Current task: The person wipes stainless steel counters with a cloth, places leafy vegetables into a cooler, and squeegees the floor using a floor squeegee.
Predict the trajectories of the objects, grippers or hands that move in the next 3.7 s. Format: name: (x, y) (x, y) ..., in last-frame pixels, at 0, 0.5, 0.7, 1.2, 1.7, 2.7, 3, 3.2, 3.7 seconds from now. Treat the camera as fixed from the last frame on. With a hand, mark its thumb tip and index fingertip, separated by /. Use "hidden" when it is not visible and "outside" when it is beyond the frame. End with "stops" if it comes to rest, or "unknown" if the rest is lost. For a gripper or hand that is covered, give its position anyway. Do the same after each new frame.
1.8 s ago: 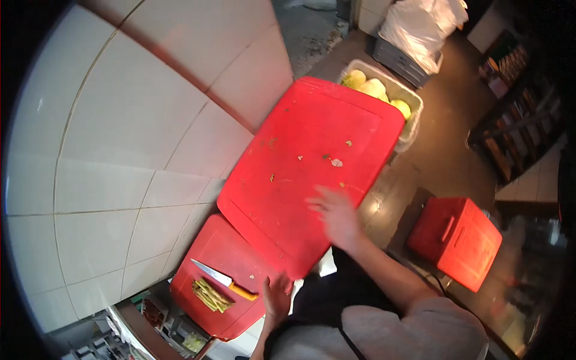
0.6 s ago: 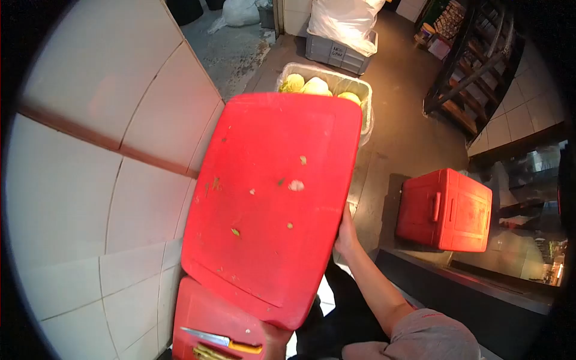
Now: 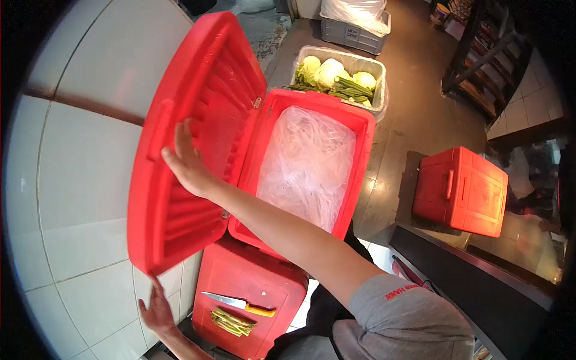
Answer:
large red cooler lid: (196, 144) (195, 148) (202, 148) (189, 165) (189, 165) (189, 165) (189, 165) (189, 165) (185, 206)
large clear plastic bag: (306, 166) (303, 174) (301, 174) (297, 174) (293, 177) (293, 178) (285, 198) stops
left hand: (138, 294)/(153, 277) (160, 258)/(146, 253) (183, 243)/(156, 245) (284, 219)/(281, 211) (272, 217)/(269, 216) (325, 249)/(324, 247) (318, 286)/(317, 285) (322, 315)/(321, 314) (317, 349)/(313, 346)
right hand: (163, 152)/(181, 125) (306, 217)/(307, 216) (312, 193)/(312, 193) (283, 187)/(281, 186) (298, 186)/(297, 185) (325, 210)/(325, 209) (353, 137)/(343, 118) (322, 146)/(309, 133) (144, 284)/(123, 275)

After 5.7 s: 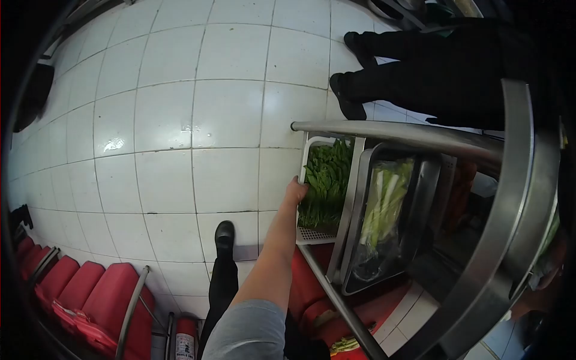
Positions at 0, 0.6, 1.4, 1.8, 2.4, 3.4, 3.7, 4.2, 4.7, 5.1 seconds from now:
white basket of leafy greens: hidden (292, 196) outside outside outside outside outside (278, 356) (276, 352) (276, 346)

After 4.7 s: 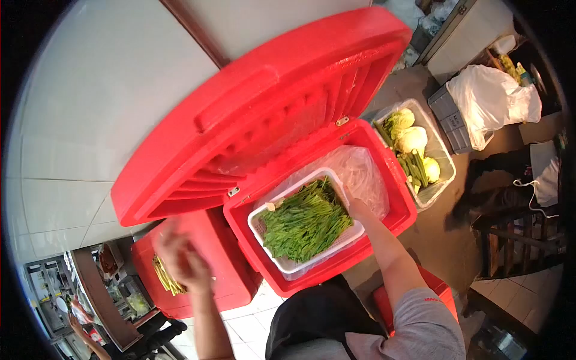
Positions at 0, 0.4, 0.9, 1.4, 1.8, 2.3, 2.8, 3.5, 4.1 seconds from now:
large red cooler lid: (263, 121) (262, 115) (227, 136) (197, 164) (155, 212) (124, 217) (124, 217) (199, 198) (290, 213)
left hand: (185, 241)/(187, 235) (148, 147)/(150, 126) (93, 202)/(89, 192) (88, 311)/(86, 308) (87, 312)/(78, 304) (85, 280)/(77, 269) (81, 270)/(74, 260) (82, 270)/(76, 260) (85, 268)/(80, 259)
right hand: (352, 205)/(346, 185) (342, 200)/(336, 183) (250, 211)/(260, 174) (133, 225)/(118, 204) (118, 237)/(92, 232) (120, 265)/(103, 253) (108, 212)/(91, 201) (139, 225)/(149, 226) (215, 302)/(236, 317)

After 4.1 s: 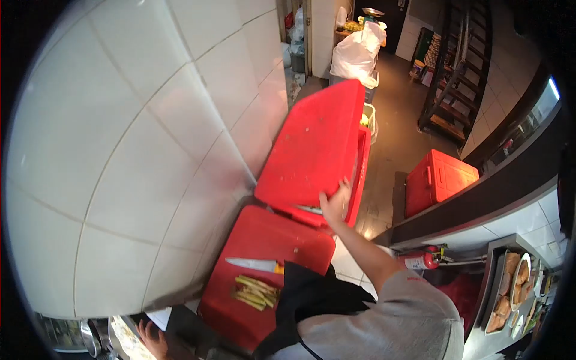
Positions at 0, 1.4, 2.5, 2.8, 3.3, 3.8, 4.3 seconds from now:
left hand: (160, 332)/(149, 323) (369, 193)/(371, 187) (374, 159)/(377, 157) (358, 160)/(360, 158) (360, 120)/(362, 120) (405, 121)/(404, 122) (388, 90)/(386, 92)
right hand: (323, 194)/(342, 180) (446, 184)/(446, 183) (449, 188)/(449, 188) (449, 194)/(451, 194) (451, 204)/(453, 207) (445, 149)/(444, 151) (444, 139)/(443, 142)

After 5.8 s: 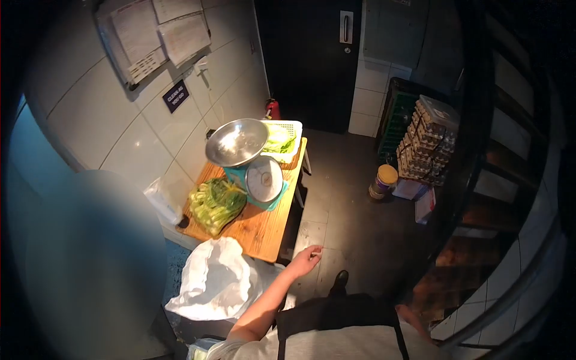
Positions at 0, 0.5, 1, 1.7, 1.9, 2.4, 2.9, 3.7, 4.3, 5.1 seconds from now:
green plastic bag of beans: (278, 139) (278, 139) (266, 128) (262, 115) (262, 113) (265, 110) (265, 131) (272, 116) (299, 87) hidden
left hand: (319, 257)/(320, 246) (306, 187)/(304, 182) (270, 127)/(263, 122) (260, 120)/(250, 113) (261, 119)/(251, 111) (277, 153)/(271, 158) (316, 196)/(315, 203) (338, 169)/(336, 174) (381, 180)/(380, 186) (400, 215)/(400, 220)
right hand: (391, 313)/(392, 312) (363, 182)/(362, 179) (314, 128)/(309, 129) (273, 103)/(265, 108) (272, 104)/(265, 108) (270, 108)/(258, 111) (277, 134)/(269, 140) (282, 107)/(274, 108) (338, 112)/(337, 120) (408, 112)/(422, 118)

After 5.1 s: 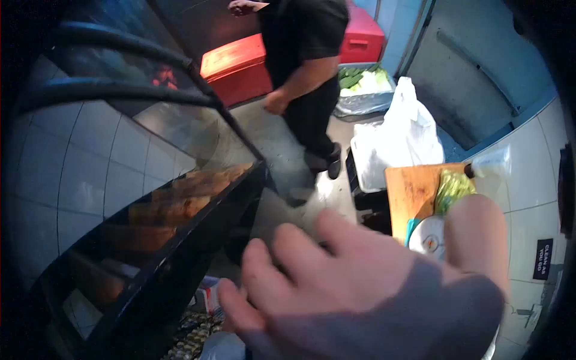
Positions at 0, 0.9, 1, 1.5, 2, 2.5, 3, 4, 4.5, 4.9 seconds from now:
clear plastic strip curtain: hidden (127, 45) (127, 45) (127, 45) (127, 45) (127, 45) (103, 39) (94, 96) (76, 103) (90, 99)
left hand: (260, 263)/(259, 258) (253, 165)/(254, 164) (254, 134)/(256, 133) (234, 83)/(233, 85) (206, 63)/(207, 66) (163, 59)/(161, 63) (126, 44)/(124, 43) (66, 110)/(60, 117) (62, 111)/(59, 112) (77, 135)/(75, 140)
right hand: (302, 311)/(265, 297) (324, 60)/(323, 54) (321, 57)/(323, 52) (254, 21)/(249, 24) (217, 20)/(213, 24) (191, 46)/(192, 50) (156, 63)/(154, 65) (91, 76)/(86, 76) (132, 55)/(131, 54) (107, 110)/(107, 113)

